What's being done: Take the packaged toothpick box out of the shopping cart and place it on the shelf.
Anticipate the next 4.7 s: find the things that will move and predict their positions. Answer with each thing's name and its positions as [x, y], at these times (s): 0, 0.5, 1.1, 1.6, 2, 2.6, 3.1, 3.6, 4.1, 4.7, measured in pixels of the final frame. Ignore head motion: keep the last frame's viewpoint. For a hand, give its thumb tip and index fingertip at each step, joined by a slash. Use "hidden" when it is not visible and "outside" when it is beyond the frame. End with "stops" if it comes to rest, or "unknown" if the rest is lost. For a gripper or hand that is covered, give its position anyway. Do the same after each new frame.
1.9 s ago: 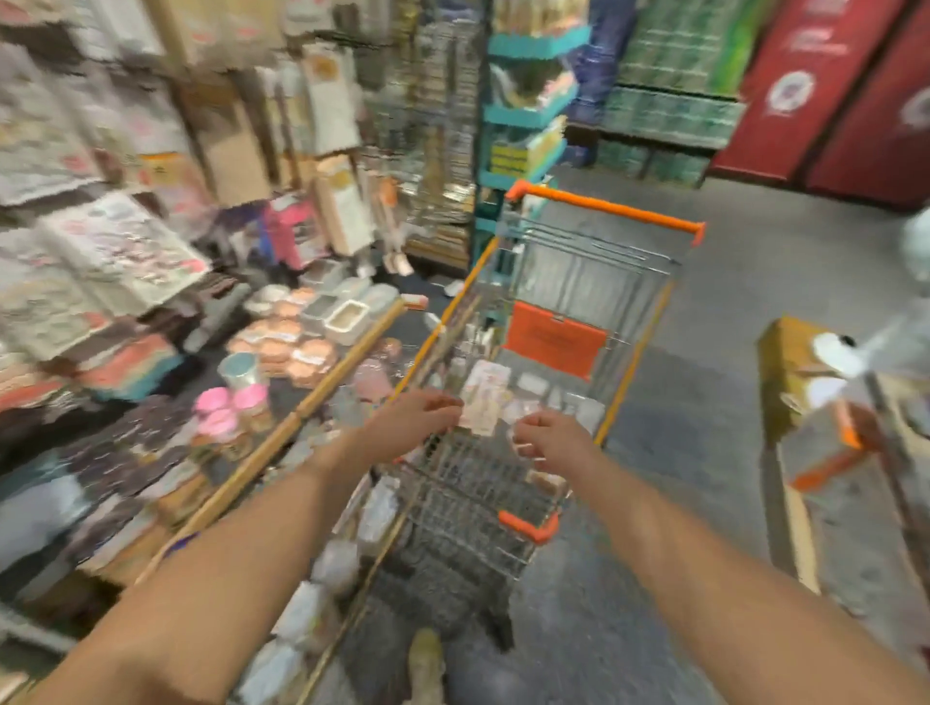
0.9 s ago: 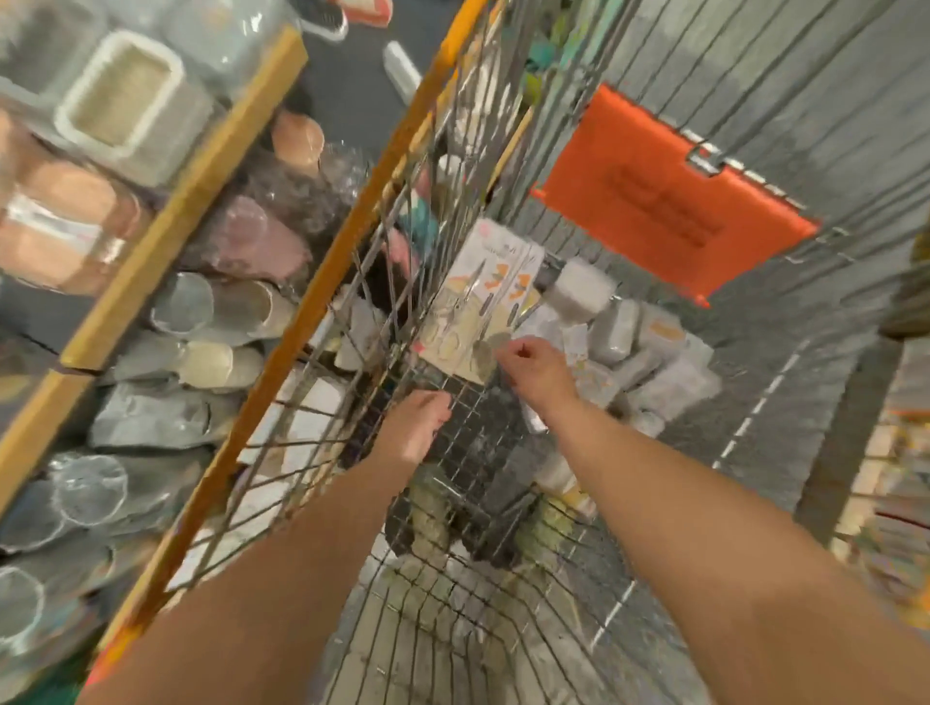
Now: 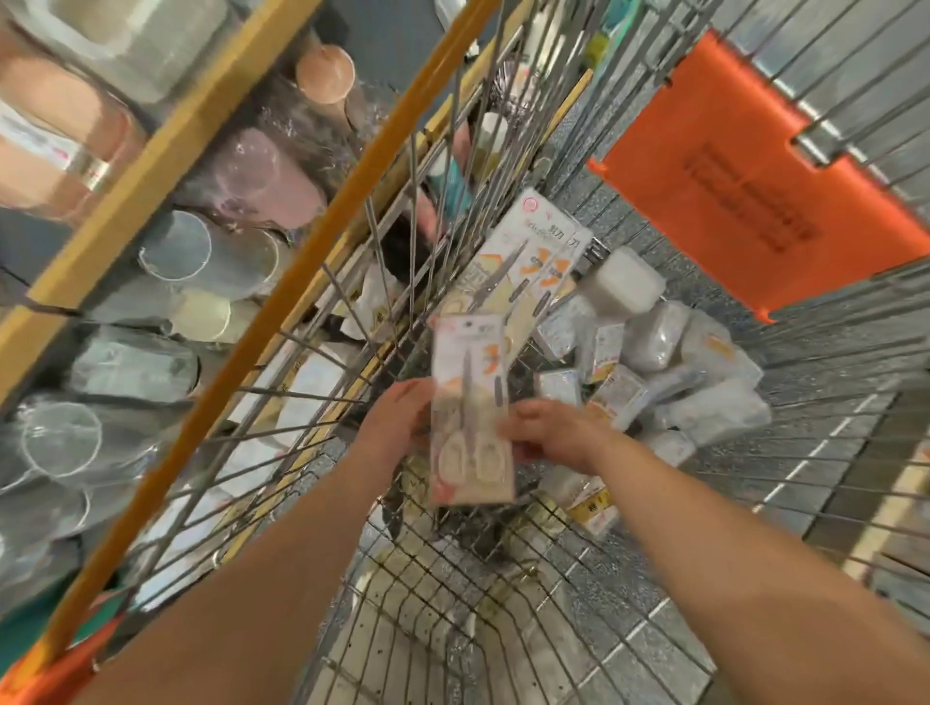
carded scissors pack: [469, 410] [423, 462] [422, 463] [416, 461] [417, 474] [418, 591] hidden hidden hidden hidden
carded scissors pack: [535, 295] [537, 297] [513, 441] [424, 455] [423, 468] [439, 580] hidden hidden hidden hidden
carded scissors pack: [500, 272] [500, 272] [500, 272] [500, 272] [501, 287] [628, 492] hidden hidden hidden hidden
left hand: [441, 380]/[441, 388] [427, 436]/[425, 431] [425, 428]/[431, 427] [426, 432]/[422, 425] [428, 442]/[423, 434] [465, 573]/[463, 537] unknown
right hand: [488, 431]/[492, 440] [530, 317]/[537, 316] [538, 462]/[532, 461] [494, 374]/[489, 402] [504, 315]/[510, 334] [668, 557]/[733, 621] unknown

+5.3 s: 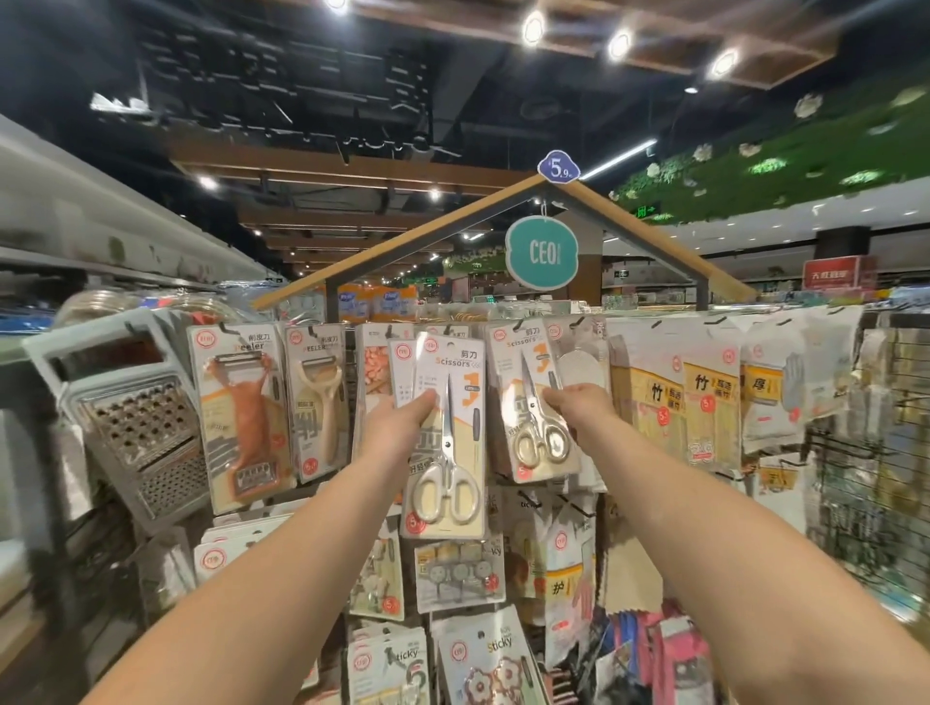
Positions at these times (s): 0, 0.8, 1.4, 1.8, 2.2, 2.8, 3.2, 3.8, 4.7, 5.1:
carded scissors pack: [411, 429] [443, 393] [424, 431] [424, 442] [474, 431] [538, 404] [530, 401] [513, 400] hidden hidden
carded scissors pack: [446, 435] [501, 415] [535, 394] [525, 397] [526, 381] hidden hidden hidden hidden hidden
carded scissors pack: [532, 400] [532, 354] hidden hidden hidden hidden hidden hidden hidden hidden
left hand: [433, 394]/[429, 393] [443, 366]/[466, 383] [396, 366]/[406, 388] [398, 372]/[404, 399] [442, 378]/[462, 394] [470, 419]/[471, 425] [455, 419]/[457, 433] [480, 432]/[485, 437] outside unknown
right hand: [544, 388]/[551, 400] [522, 409]/[525, 421] [555, 391]/[558, 390] [552, 396]/[547, 414] [492, 465]/[487, 461] [550, 425]/[560, 397] [546, 420]/[568, 385] [546, 446]/[574, 425] unknown

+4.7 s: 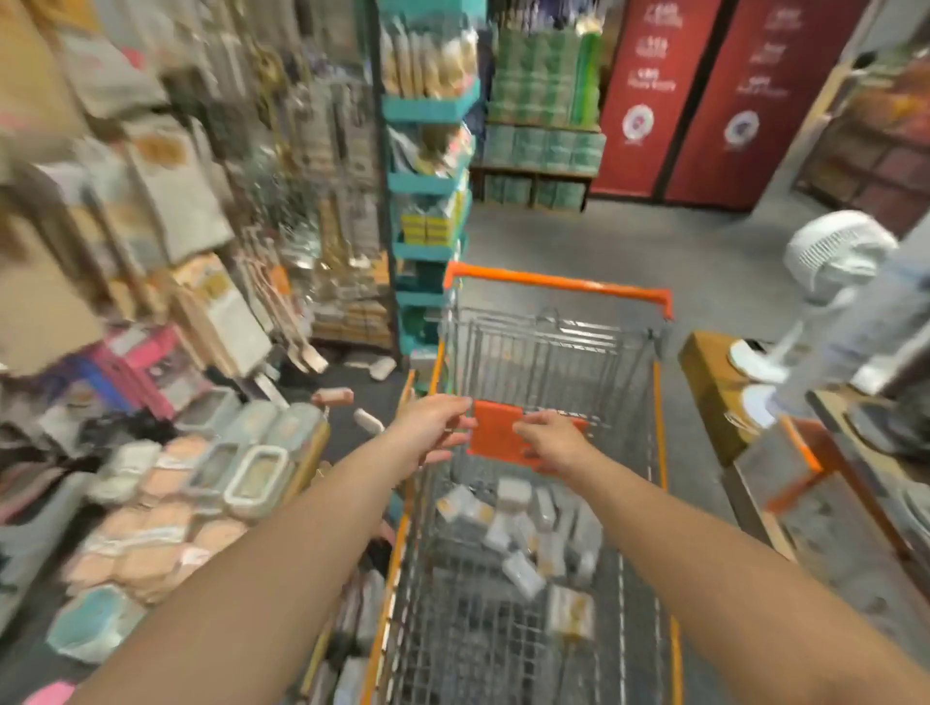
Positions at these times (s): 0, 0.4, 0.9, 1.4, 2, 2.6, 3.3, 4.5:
cotton swab pack with yellow label: [513, 493] [513, 493] [513, 493] [515, 502] [502, 596] [476, 628] [488, 601] hidden
cotton swab pack with yellow label: [570, 613] [570, 613] [570, 613] [570, 613] [570, 613] [528, 628] [534, 601] hidden
left hand: [467, 401]/[468, 410] [517, 500]/[521, 511] [505, 569]/[505, 586] [487, 553]/[486, 566] [496, 586]/[497, 582] [463, 605]/[462, 617] [493, 585]/[476, 587] unknown
right hand: [514, 429]/[516, 430] [568, 528]/[570, 530] [536, 526]/[549, 530] [504, 515]/[523, 495] [548, 571]/[539, 583] [537, 606]/[553, 618] [530, 586]/[533, 598] unknown

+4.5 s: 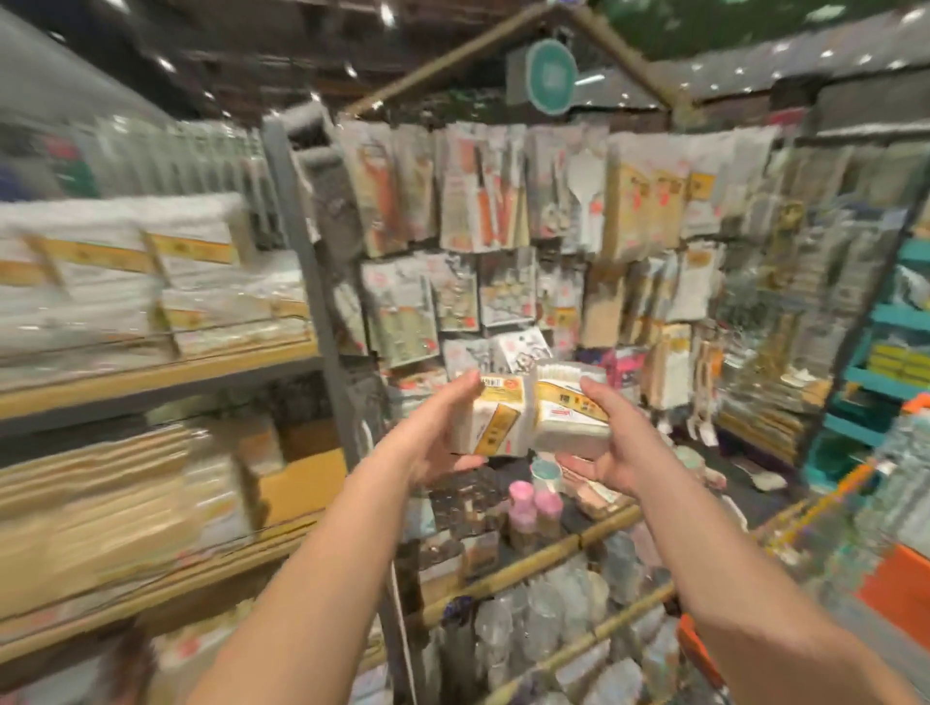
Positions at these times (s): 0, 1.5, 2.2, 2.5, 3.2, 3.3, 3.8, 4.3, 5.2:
cotton swab pack with yellow label: [491, 414] outside outside outside outside outside outside hidden hidden
cotton swab pack with yellow label: [570, 410] [3, 150] [126, 149] [123, 154] [79, 152] [70, 149] [33, 131] hidden hidden
left hand: [485, 380]/[493, 398] outside [20, 125]/[6, 96] outside outside outside [218, 109]/[234, 119] [918, 406]/[906, 372] [877, 659]/[861, 654]
right hand: [574, 382]/[560, 396] [6, 112]/[94, 132] [129, 141]/[167, 117] [36, 115]/[94, 93] outside/[30, 117] outside/[25, 104] [271, 112]/[293, 102] outside outside

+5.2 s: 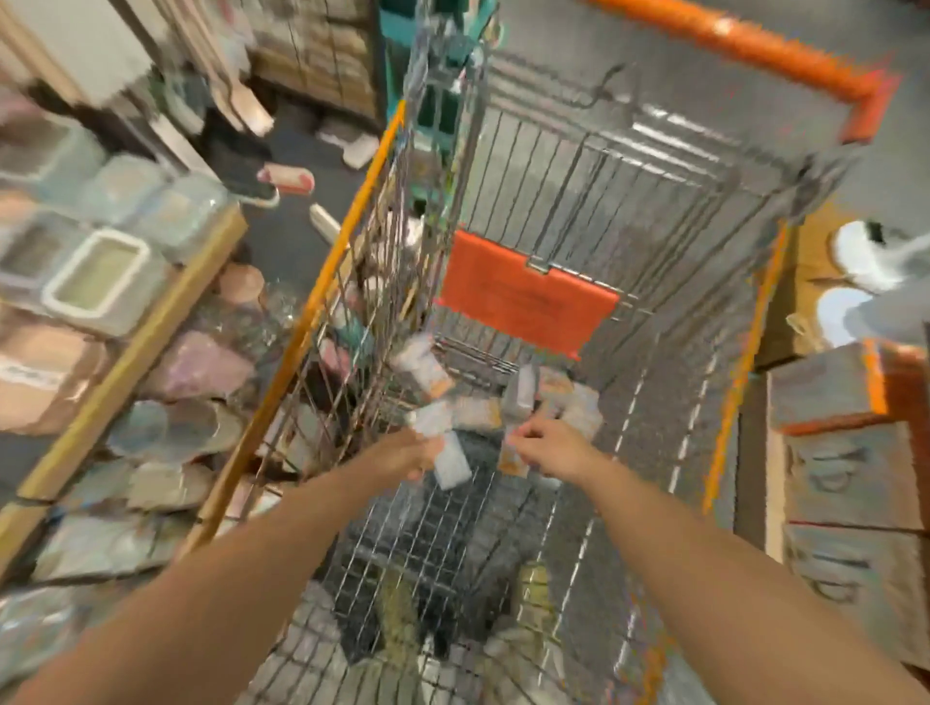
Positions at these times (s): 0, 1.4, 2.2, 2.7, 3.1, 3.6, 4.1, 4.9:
small clear toothpick box: [475, 413] [398, 485] [379, 486] [375, 474] [411, 479] [410, 475] [369, 495] [400, 442]
small clear toothpick box: [450, 459] [444, 455] [427, 452] [442, 487] [446, 496] [431, 488] [385, 495] [420, 458]
small clear toothpick box: [430, 420] [430, 420] [430, 420] [430, 420] [430, 420] [430, 420] [432, 421] [503, 429]
left hand: [447, 456]/[431, 463] [392, 487]/[385, 480] [384, 487]/[379, 480] [368, 476]/[368, 461] [416, 470]/[405, 466] [421, 482]/[410, 471] [383, 495]/[368, 486] [422, 459]/[406, 429]
right hand: [506, 444]/[522, 454] [440, 439]/[460, 437] [451, 437]/[418, 454] [441, 453]/[440, 474] [423, 420]/[441, 452] [410, 410]/[419, 462] [423, 440]/[425, 397] [527, 414]/[494, 403]

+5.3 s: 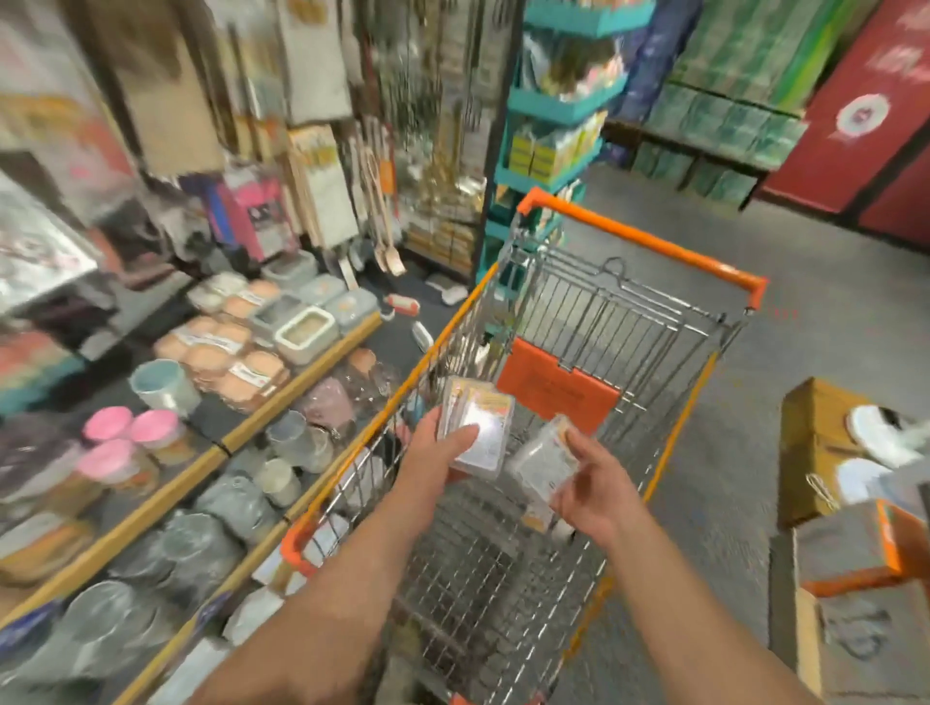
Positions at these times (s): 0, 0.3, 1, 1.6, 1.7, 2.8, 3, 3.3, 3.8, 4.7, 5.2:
small clear toothpick box: [461, 419] [373, 419] hidden hidden hidden hidden hidden hidden hidden hidden hidden
small clear toothpick box: [482, 429] [387, 439] hidden hidden hidden hidden hidden hidden hidden hidden hidden
small clear toothpick box: [546, 459] [478, 449] hidden hidden hidden hidden hidden hidden hidden hidden hidden
left hand: [482, 426]/[466, 407] [398, 422]/[387, 402] unknown
right hand: [545, 427]/[536, 438] [480, 396]/[462, 401] unknown

